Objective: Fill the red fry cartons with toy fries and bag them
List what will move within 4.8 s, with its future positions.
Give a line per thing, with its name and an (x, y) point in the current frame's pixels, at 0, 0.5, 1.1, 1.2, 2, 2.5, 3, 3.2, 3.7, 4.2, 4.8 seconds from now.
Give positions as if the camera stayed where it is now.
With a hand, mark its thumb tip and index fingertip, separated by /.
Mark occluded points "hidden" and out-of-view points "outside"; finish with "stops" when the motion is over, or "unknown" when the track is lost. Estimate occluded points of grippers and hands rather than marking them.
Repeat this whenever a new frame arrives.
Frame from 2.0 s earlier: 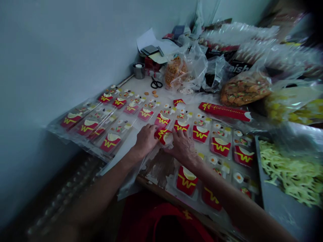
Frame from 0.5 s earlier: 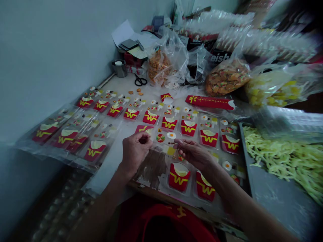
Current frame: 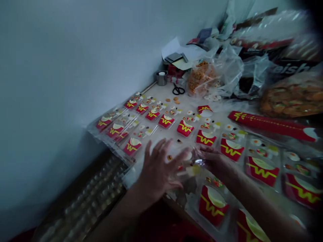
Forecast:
toy food tray with red fry carton: (174, 163) (131, 137) stops
toy food tray with red fry carton: (214, 198) (214, 198) (213, 195) (208, 193) (215, 158) (203, 154) (206, 174) (205, 178) (195, 167) (194, 166) (185, 156)
clear plastic bag: (176, 165) (132, 138) hidden hidden hidden hidden hidden hidden hidden hidden hidden
clear plastic bag: hidden hidden (153, 167) (153, 170) (155, 171) (164, 170) (164, 174) (167, 179) (183, 171) (195, 169) (189, 159)
left hand: (186, 185)/(187, 152) (142, 139)/(138, 125) (164, 149)/(158, 138) (162, 147)/(158, 144) (170, 156)/(163, 154) (181, 156)/(177, 148) (182, 162)/(182, 156) (189, 167)/(190, 167) (185, 168)/(188, 154) (194, 168)/(194, 170) (205, 177)/(209, 179)
right hand: (196, 153)/(195, 154) (156, 111)/(155, 110) (228, 216)/(210, 189) (221, 216)/(205, 184) (214, 170)/(210, 140) (201, 160)/(201, 137) (210, 187)/(196, 158) (209, 191)/(195, 161) (191, 183)/(202, 155) (200, 192)/(211, 171) (210, 174)/(208, 181)

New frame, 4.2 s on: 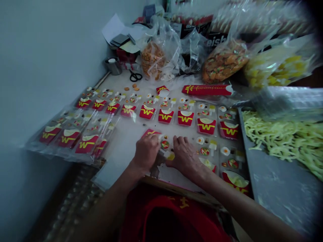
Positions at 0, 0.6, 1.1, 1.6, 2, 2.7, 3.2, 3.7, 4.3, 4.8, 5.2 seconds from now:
toy food tray with red fry carton: (160, 142) (147, 137) (121, 133) (66, 130) (73, 132) stops
toy food tray with red fry carton: (206, 158) (206, 158) (206, 158) (206, 158) (206, 158) (195, 161) (170, 121) (165, 131) (173, 146) (173, 147) (170, 151)
clear plastic bag: (158, 144) (148, 137) (115, 132) (61, 129) hidden hidden hidden hidden hidden hidden hidden
clear plastic bag: hidden hidden hidden hidden (124, 155) (122, 156) (133, 157) (133, 158) (129, 160) (130, 160) (130, 163)
left hand: (157, 143)/(158, 145) (163, 147)/(167, 147) (122, 144)/(121, 118) (100, 125)/(99, 122) (132, 134)/(124, 131) (136, 135)/(133, 140) (146, 138)/(139, 141) (149, 141)/(143, 136) (150, 142)/(150, 137) (148, 143)/(151, 137) (149, 146)/(151, 144)
right hand: (166, 161)/(171, 140) (164, 143)/(167, 149) (150, 122)/(151, 125) (172, 125)/(173, 125) (213, 171)/(217, 169) (207, 165)/(181, 154) (170, 132)/(167, 107) (163, 139)/(160, 117) (174, 156)/(163, 133) (172, 157)/(163, 134) (172, 162)/(160, 139)

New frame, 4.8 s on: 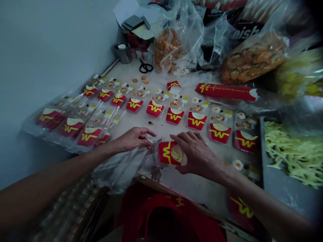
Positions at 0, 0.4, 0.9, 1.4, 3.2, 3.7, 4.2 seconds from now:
toy food tray with red fry carton: (180, 154) (177, 157) (168, 156) (173, 156) hidden hidden hidden
toy food tray with red fry carton: (245, 198) (245, 198) (245, 198) (245, 198) (245, 198) (239, 186) (216, 174)
clear plastic bag: (131, 161) (132, 164) (146, 164) (171, 162) hidden hidden hidden
clear plastic bag: hidden hidden hidden hidden (130, 163) (132, 158) (144, 156)
left hand: (153, 145)/(156, 138) (153, 148)/(155, 146) (159, 144)/(166, 136) (158, 155)/(159, 154) (135, 137)/(129, 132) (139, 133)/(138, 135) (152, 138)/(147, 138)
right hand: (177, 163)/(170, 137) (176, 169)/(166, 142) (164, 172)/(175, 144) (179, 176)/(189, 158) (250, 185)/(251, 185) (226, 210)/(225, 213) (215, 180)/(205, 156)

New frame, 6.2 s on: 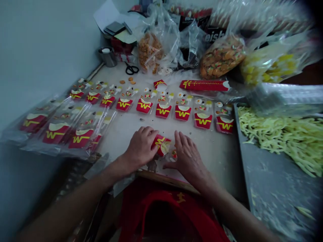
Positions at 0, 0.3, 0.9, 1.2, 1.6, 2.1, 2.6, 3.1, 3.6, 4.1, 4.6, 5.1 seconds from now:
toy food tray with red fry carton: (168, 147) (170, 150) (172, 148) (174, 148) (170, 146) (159, 140) (108, 135) (73, 135) stops
toy food tray with red fry carton: (164, 106) (164, 106) (164, 106) (164, 106) (164, 106) (164, 106) (164, 106) (164, 106) (163, 109) (157, 144) (170, 124) (166, 130)
clear plastic bag: (150, 153) (160, 154) (168, 151) (171, 151) (169, 148) (161, 142) (109, 137) (70, 137) hidden hidden hidden hidden
clear plastic bag: hidden hidden hidden hidden hidden hidden hidden hidden (123, 156) (120, 156) (130, 158) (131, 156)
left hand: (157, 142)/(160, 132) (158, 151)/(159, 138) (160, 150)/(163, 137) (161, 145)/(163, 140) (175, 153)/(179, 152) (178, 155)/(183, 157) (122, 144)/(118, 118) (101, 133)/(97, 120) (128, 134)/(120, 130) (126, 134)/(128, 137) (137, 137)/(131, 138) (144, 134)/(143, 128)
right hand: (167, 163)/(175, 134) (177, 166)/(183, 147) (176, 166)/(185, 146) (177, 163)/(186, 146) (178, 162)/(184, 141) (182, 149)/(182, 155) (168, 134)/(165, 131) (170, 138)/(171, 136) (162, 121)/(162, 122) (168, 146)/(145, 139) (167, 133)/(158, 107) (163, 139)/(157, 116)

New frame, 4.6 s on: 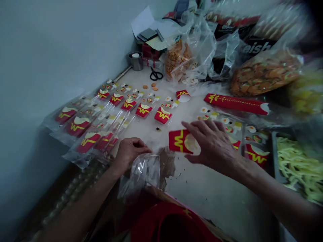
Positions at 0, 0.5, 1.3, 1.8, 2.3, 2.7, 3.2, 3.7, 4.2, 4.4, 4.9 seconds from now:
toy food tray with red fry carton: (190, 143) (184, 147) (194, 165) (189, 167) (177, 161) (182, 161) (174, 154) (167, 151) (68, 110) (58, 113) (61, 111)
clear plastic bag: (143, 171) (144, 169) (149, 167) (148, 164) (159, 166) (178, 166) (175, 159) (169, 154) (63, 113) (54, 116) hidden
left hand: (152, 150)/(146, 149) (161, 149)/(160, 141) (167, 155)/(169, 144) (169, 151)/(170, 142) (165, 145)/(170, 139) (166, 157)/(168, 155) (171, 159)/(175, 160) (186, 186)/(191, 166) (83, 116)/(71, 102) (72, 106)/(63, 105) (146, 151)/(137, 140)
right hand: (187, 154)/(182, 125) (180, 159)/(178, 133) (190, 176)/(191, 148) (187, 180)/(181, 152) (170, 175)/(183, 148) (182, 187)/(193, 163) (188, 176)/(186, 165) (194, 170)/(188, 174) (168, 151)/(166, 146) (175, 158)/(173, 153) (180, 125)/(170, 115)

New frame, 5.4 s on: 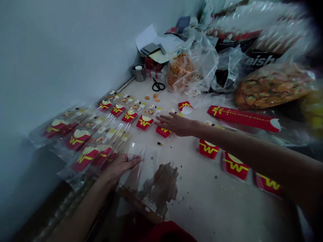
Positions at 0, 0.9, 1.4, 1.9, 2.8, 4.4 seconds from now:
toy food tray with red fry carton: (166, 126) (169, 127) (174, 133) (166, 137) (182, 188) (168, 178)
clear plastic bag: (135, 169) (133, 180) (131, 190) (136, 175) (147, 195) (170, 182)
left hand: (142, 159)/(140, 163) (141, 156)/(134, 160) (145, 161)/(137, 163) (147, 156)/(145, 154) (164, 187)/(169, 187) (193, 215)/(198, 220)
right hand: (174, 130)/(155, 125) (172, 136)/(159, 126) (173, 143)/(163, 130) (168, 146)/(157, 134) (185, 204)/(168, 184) (194, 208)/(190, 215)

